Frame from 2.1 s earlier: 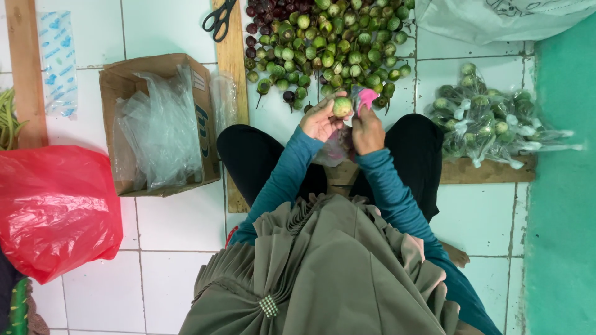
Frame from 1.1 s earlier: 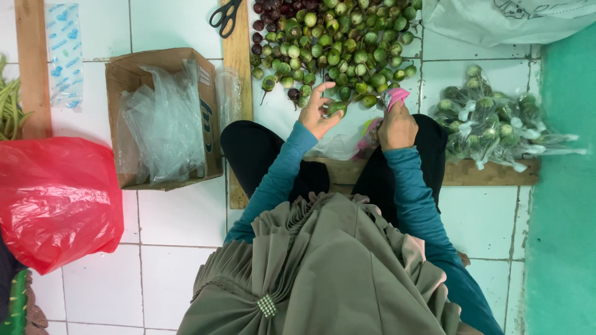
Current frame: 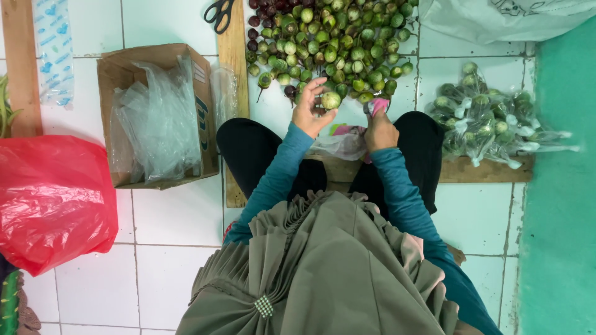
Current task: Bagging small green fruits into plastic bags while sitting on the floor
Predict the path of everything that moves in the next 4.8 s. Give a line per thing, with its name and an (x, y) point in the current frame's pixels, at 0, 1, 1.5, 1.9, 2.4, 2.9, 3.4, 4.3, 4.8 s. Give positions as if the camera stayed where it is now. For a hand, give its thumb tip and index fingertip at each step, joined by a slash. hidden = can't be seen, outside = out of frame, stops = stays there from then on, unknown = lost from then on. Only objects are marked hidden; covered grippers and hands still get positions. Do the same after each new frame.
pink patterned cloth: (374, 112) (355, 105) (364, 125) (378, 144) (343, 141) (370, 144) (382, 133) (381, 130) (366, 101)
small clear plastic bag: (337, 145) (337, 145) (337, 145) (340, 150) (333, 153) (331, 159) (341, 159) stops
small round green fruit: (331, 100) (340, 111) (344, 110) (352, 136) hidden hidden hidden hidden hidden
small round green fruit: hidden hidden hidden hidden hidden hidden hidden (308, 73) (350, 113)
left hand: (335, 110)/(324, 79) (344, 118)/(333, 89) (349, 117)/(337, 90) (338, 146)/(329, 135) (328, 140)/(326, 137) (317, 154)/(319, 149) (325, 102)/(327, 97) (315, 71)/(308, 65) (353, 97)/(351, 89)
right hand: (370, 117)/(373, 115) (355, 115)/(356, 117) (354, 124)/(361, 125) (362, 150)/(372, 148) (337, 154)/(351, 153) (363, 141)/(374, 143) (378, 129)/(382, 131) (377, 124)/(380, 129) (355, 107)/(361, 113)

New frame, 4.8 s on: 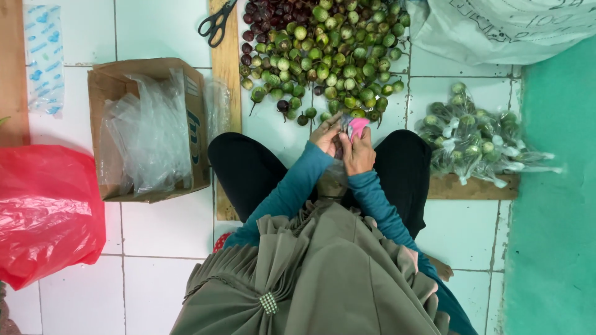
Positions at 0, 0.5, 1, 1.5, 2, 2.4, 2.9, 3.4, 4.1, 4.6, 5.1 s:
pink patterned cloth: (357, 128) (367, 116) (356, 116) (342, 150) (344, 131) (343, 131) (338, 131) (341, 132) (346, 139) (341, 135) (342, 135)
small round green fruit: (341, 136) (347, 131) (339, 130) (337, 131) (327, 136) (323, 132) (323, 136) (322, 138) (328, 139) (328, 142) (330, 148)
left hand: (344, 121)/(343, 112) (350, 123)/(344, 114) (340, 135)/(336, 121) (338, 136)/(328, 119) (328, 133)/(327, 120) (326, 136)/(318, 114) (326, 142)/(314, 111) (321, 140)/(321, 126) (322, 140)/(327, 129) (318, 138)/(326, 138) (324, 142)/(333, 137)
right hand: (345, 134)/(351, 139) (354, 122)/(357, 123) (349, 121)/(352, 122) (351, 112)/(343, 116) (335, 132)/(333, 133) (334, 133)/(333, 134) (332, 130)/(332, 127) (335, 134)/(338, 128) (343, 122)/(348, 115) (337, 129)/(337, 123) (333, 141)/(341, 149)

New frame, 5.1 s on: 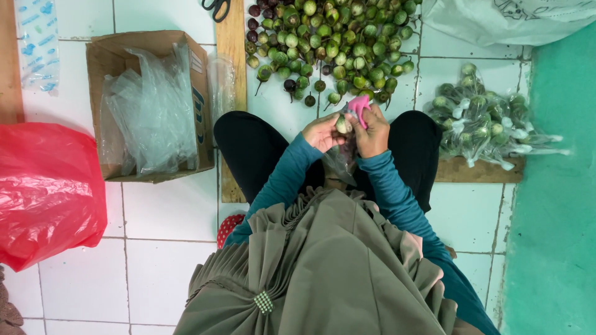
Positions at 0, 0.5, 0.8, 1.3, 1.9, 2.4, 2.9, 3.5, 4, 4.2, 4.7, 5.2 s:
pink patterned cloth: (359, 109) (361, 116) (363, 116) (356, 125) (397, 145) (409, 148) (359, 136) (334, 147) (319, 163) (328, 156) (312, 146) (310, 144)
small clear plastic bag: (339, 165) (339, 165) (339, 165) (339, 165) (339, 165) (339, 165) (335, 140) (321, 149) (318, 138) (320, 136) (308, 143) (302, 148)
small round green fruit: (344, 125) (346, 134) (349, 132) (344, 133) (412, 121) (415, 135) (346, 123) (339, 141) (332, 152) (343, 132) (329, 129) hidden
left hand: (338, 118)/(347, 113) (345, 126)/(342, 106) (350, 126)/(345, 99) (347, 125)/(344, 99) (375, 169)/(373, 152) (366, 164)/(371, 149) (332, 139)/(330, 115) (319, 135)/(319, 133) (324, 124)/(321, 122) (325, 123)/(323, 122) (321, 126)/(318, 123) (315, 133)/(313, 129)
right hand: (350, 115)/(358, 124) (351, 119)/(360, 117) (358, 117)/(366, 112) (353, 130)/(361, 123) (420, 129)/(426, 131) (426, 142)/(431, 146) (358, 128)/(366, 131) (350, 140)/(359, 142) (342, 152)/(349, 155) (356, 133)/(364, 135) (334, 131)/(346, 129) (330, 130)/(337, 126)

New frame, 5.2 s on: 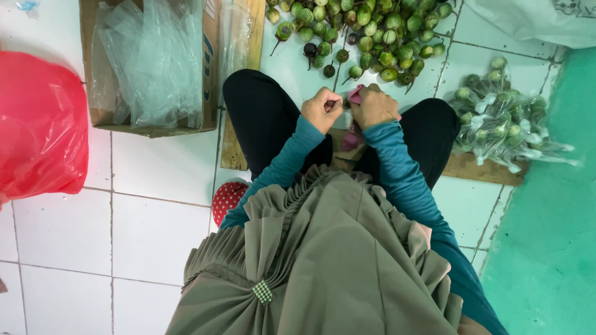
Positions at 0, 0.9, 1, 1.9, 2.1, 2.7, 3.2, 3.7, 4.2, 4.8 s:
pink patterned cloth: (354, 114) (347, 111) (345, 115) (360, 120) (356, 115) (383, 138) stops
small clear plastic bag: (344, 116) (337, 116) (335, 116) (328, 101) (333, 101) (329, 118) (386, 118) (416, 109) (416, 93) (417, 79)
left hand: (339, 102)/(338, 98) (339, 101)/(332, 99) (336, 101)/(329, 99) (317, 99)/(310, 98) (318, 98)/(312, 98) (317, 99)/(311, 98) (347, 123)/(345, 90) (359, 124)/(360, 84) (366, 115)/(352, 78) (355, 95)/(345, 92)
right hand: (353, 101)/(361, 98) (348, 104)/(352, 101) (344, 105)/(349, 103) (374, 100)/(386, 105) (359, 111)/(365, 90) (320, 108)/(320, 103) (372, 84)/(369, 87) (400, 61)/(390, 67) (402, 62)/(397, 70) (392, 68)/(389, 72)

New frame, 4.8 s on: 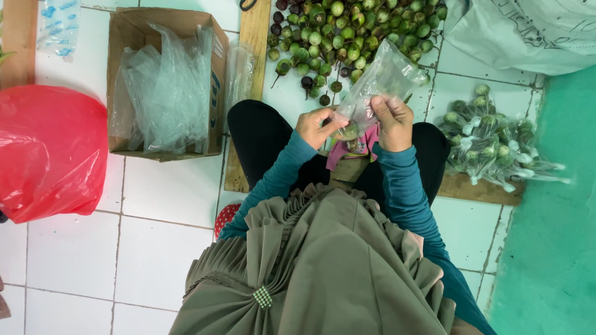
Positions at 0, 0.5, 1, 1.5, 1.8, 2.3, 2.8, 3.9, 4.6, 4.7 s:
small clear plastic bag: (368, 100) (342, 112) (356, 119) (354, 142) (352, 138) (353, 138) (353, 140) (343, 171) (351, 157) (345, 164)
left hand: (345, 121)/(336, 119) (351, 128)/(351, 117) (355, 146)/(351, 148) (353, 161)/(345, 166) (350, 157)/(337, 166) (353, 158)/(340, 167) (351, 161)/(338, 166) (356, 183)/(350, 183) (345, 159)/(337, 171) (349, 164)/(340, 174)
right hand: (376, 97)/(374, 101) (343, 119)/(345, 126) (360, 118)/(367, 118) (355, 131)/(364, 93) (410, 100)/(424, 77) (405, 109)/(416, 91) (400, 113)/(407, 104) (355, 163)/(346, 154) (376, 162)/(376, 138) (354, 172)/(350, 152)

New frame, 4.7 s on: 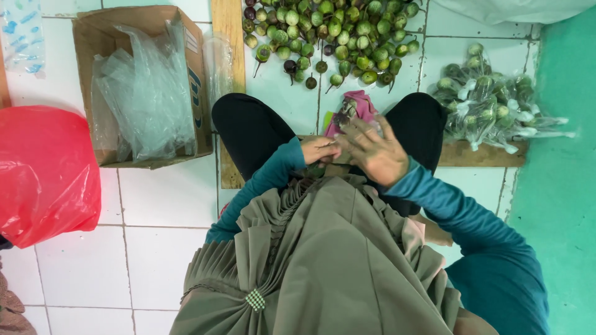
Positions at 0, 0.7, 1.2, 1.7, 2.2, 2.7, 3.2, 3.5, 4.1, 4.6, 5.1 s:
small clear plastic bag: (337, 149) (341, 143) (331, 130) (333, 134) (330, 136) (332, 133) (343, 130) (357, 128) (450, 127) (545, 115) (481, 117)
left hand: (342, 148)/(334, 160) (346, 147)/(350, 120) (324, 124)/(327, 115) (335, 132)/(330, 129) (331, 120)/(328, 119) (331, 125)/(332, 121) (338, 130)/(341, 121) (352, 134)/(362, 119) (434, 165)/(458, 131) (505, 141)/(553, 115) (450, 141)/(473, 126)
right hand: (347, 156)/(341, 136) (340, 134)/(340, 133) (327, 132)/(331, 118) (333, 129)/(334, 122) (332, 125)/(333, 115) (336, 126)/(337, 112) (346, 125)/(347, 120) (366, 122)/(368, 116) (465, 135)/(464, 123) (566, 115)/(567, 105) (504, 116)/(501, 106)

